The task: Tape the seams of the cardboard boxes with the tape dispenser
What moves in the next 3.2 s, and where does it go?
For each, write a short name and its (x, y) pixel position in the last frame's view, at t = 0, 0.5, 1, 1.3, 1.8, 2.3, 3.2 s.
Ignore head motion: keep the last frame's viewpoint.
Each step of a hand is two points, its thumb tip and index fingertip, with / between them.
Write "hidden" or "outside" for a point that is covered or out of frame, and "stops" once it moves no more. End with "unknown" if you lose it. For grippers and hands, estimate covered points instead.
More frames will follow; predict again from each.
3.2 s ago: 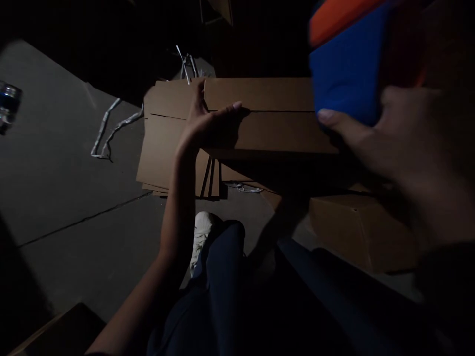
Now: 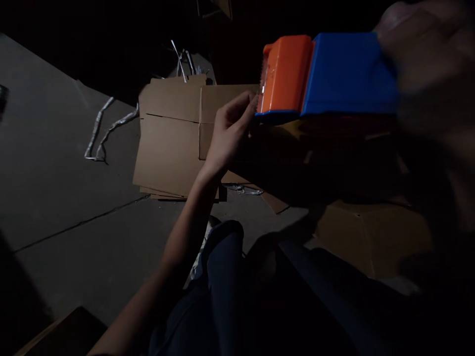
blue and orange tape dispenser: hidden (328, 86) (344, 81) (356, 77) (343, 80) (320, 84) (299, 91)
left hand: (258, 95)/(253, 120) (259, 86)/(242, 124) (244, 80)/(222, 129) (148, 91)/(146, 127) (131, 114)/(128, 138) (129, 101)/(128, 131) (157, 116)/(138, 136)

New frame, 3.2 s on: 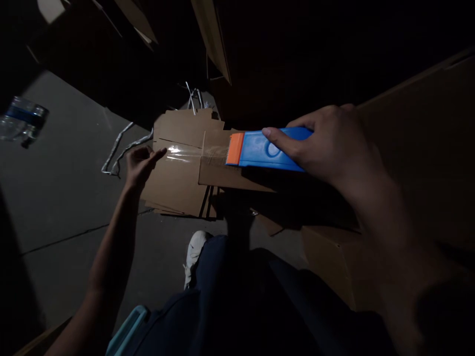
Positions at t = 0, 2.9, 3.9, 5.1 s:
blue and orange tape dispenser: (273, 149) (273, 150) (266, 150) (275, 164)
long narrow cardboard box: (256, 170) (258, 169) (268, 171) (276, 187)
left hand: (168, 149)/(152, 163) (190, 142)/(206, 143) (202, 115)/(191, 102) (221, 191)/(237, 125)
right hand: (260, 130)/(282, 140) (264, 126)/(281, 145) (268, 122)/(277, 148) (274, 152)/(287, 160)

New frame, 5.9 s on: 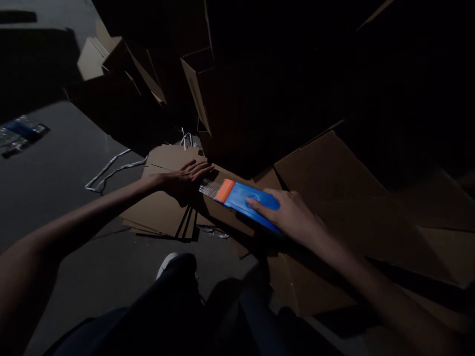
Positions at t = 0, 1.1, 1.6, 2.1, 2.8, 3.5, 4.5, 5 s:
blue and orange tape dispenser: (251, 204) hidden hidden (345, 283) (297, 256) (293, 257) (254, 238) (250, 238)
long narrow cardboard box: (230, 206) (228, 208) (229, 206) (225, 205) (203, 201) (197, 194) stops
left hand: (189, 207)/(213, 167) (190, 212)/(218, 175) (190, 211)/(218, 174) (185, 207)/(213, 172) (168, 202)/(193, 169) (245, 191)/(249, 179) (246, 193)/(245, 187) (248, 195)/(247, 192)

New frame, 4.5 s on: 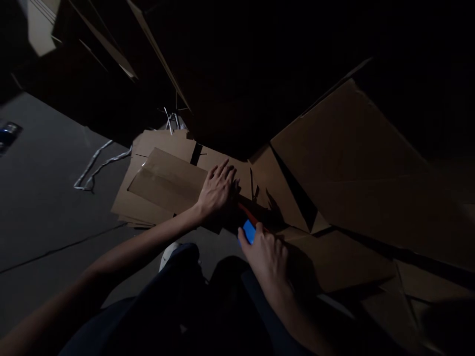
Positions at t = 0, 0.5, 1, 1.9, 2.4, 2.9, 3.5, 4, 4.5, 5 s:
blue and orange tape dispenser: (250, 225) (246, 226) (231, 231) (322, 279) (320, 275) stops
long narrow cardboard box: (181, 186) (180, 185) (179, 184) (181, 187) (178, 191) (224, 205) (224, 206) (221, 216) (223, 216) (217, 215)
left hand: (238, 179)/(237, 171) (239, 181)/(239, 177) (238, 181)/(238, 178) (237, 189)/(243, 181) (167, 179)/(172, 164) (187, 182)/(179, 186) (197, 194)/(184, 187) (233, 186)/(235, 161) (231, 185)/(234, 178) (245, 205)/(256, 188)
right hand: (245, 229)/(256, 234) (244, 228)/(254, 228) (242, 237)/(241, 240) (315, 278)/(338, 270) (239, 232)/(230, 221) unknown

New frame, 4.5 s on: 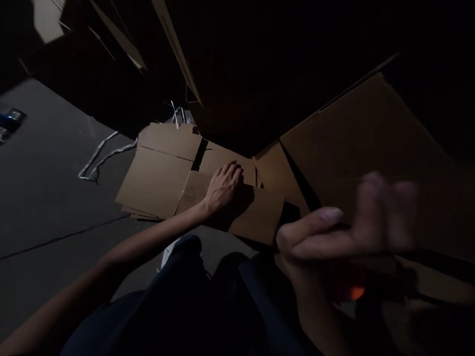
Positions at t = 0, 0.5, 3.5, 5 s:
left hand: (240, 179)/(243, 172) (257, 197)/(267, 181) (199, 190)/(198, 198) (212, 195)/(202, 170)

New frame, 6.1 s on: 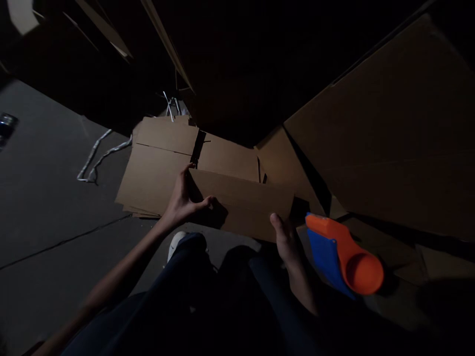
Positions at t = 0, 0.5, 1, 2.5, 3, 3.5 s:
left hand: (214, 197)/(197, 165) (208, 197)/(197, 166) (206, 198)/(197, 165) (197, 186)/(197, 185) unknown
right hand: (273, 213)/(269, 201) (273, 214)/(269, 202) (272, 214)/(270, 201) (281, 211)/(275, 202) (290, 212)/(281, 203) (291, 210)/(287, 198)

